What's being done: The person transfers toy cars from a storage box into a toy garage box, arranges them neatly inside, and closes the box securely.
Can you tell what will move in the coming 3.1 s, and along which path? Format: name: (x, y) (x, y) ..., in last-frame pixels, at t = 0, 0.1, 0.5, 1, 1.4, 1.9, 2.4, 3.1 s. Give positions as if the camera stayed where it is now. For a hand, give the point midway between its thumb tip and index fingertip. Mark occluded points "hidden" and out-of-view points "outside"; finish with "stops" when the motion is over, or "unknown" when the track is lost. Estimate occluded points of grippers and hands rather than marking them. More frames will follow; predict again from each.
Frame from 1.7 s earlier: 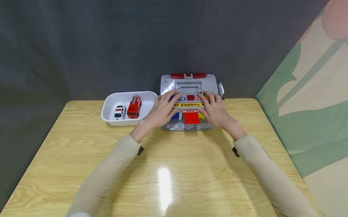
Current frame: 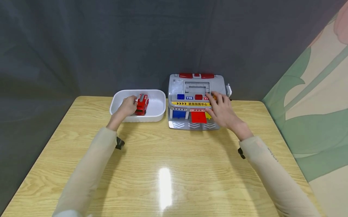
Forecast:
left hand: (140, 99) (141, 101) (144, 107) (145, 107) (147, 107) (148, 106) (153, 107) (151, 105)

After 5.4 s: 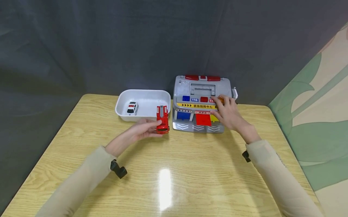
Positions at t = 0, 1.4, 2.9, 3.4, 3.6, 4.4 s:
red toy fire truck: (163, 119) (180, 133) (198, 131) (200, 131) stops
left hand: (166, 124) (182, 137) (200, 135) stops

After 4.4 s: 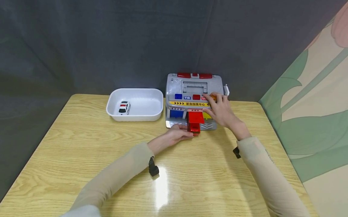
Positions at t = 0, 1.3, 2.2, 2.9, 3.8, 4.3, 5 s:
left hand: (196, 132) (194, 128) (192, 124) stops

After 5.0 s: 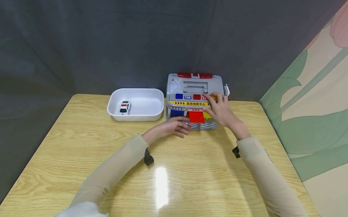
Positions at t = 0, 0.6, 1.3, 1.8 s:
left hand: (192, 122) (188, 121) (176, 109) (182, 100)

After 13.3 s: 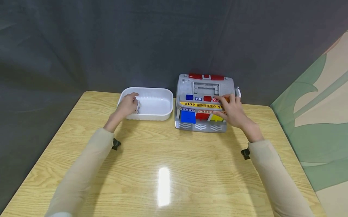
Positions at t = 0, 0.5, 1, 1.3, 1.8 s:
left hand: (141, 97) (136, 105) (137, 109) (137, 109) (139, 110)

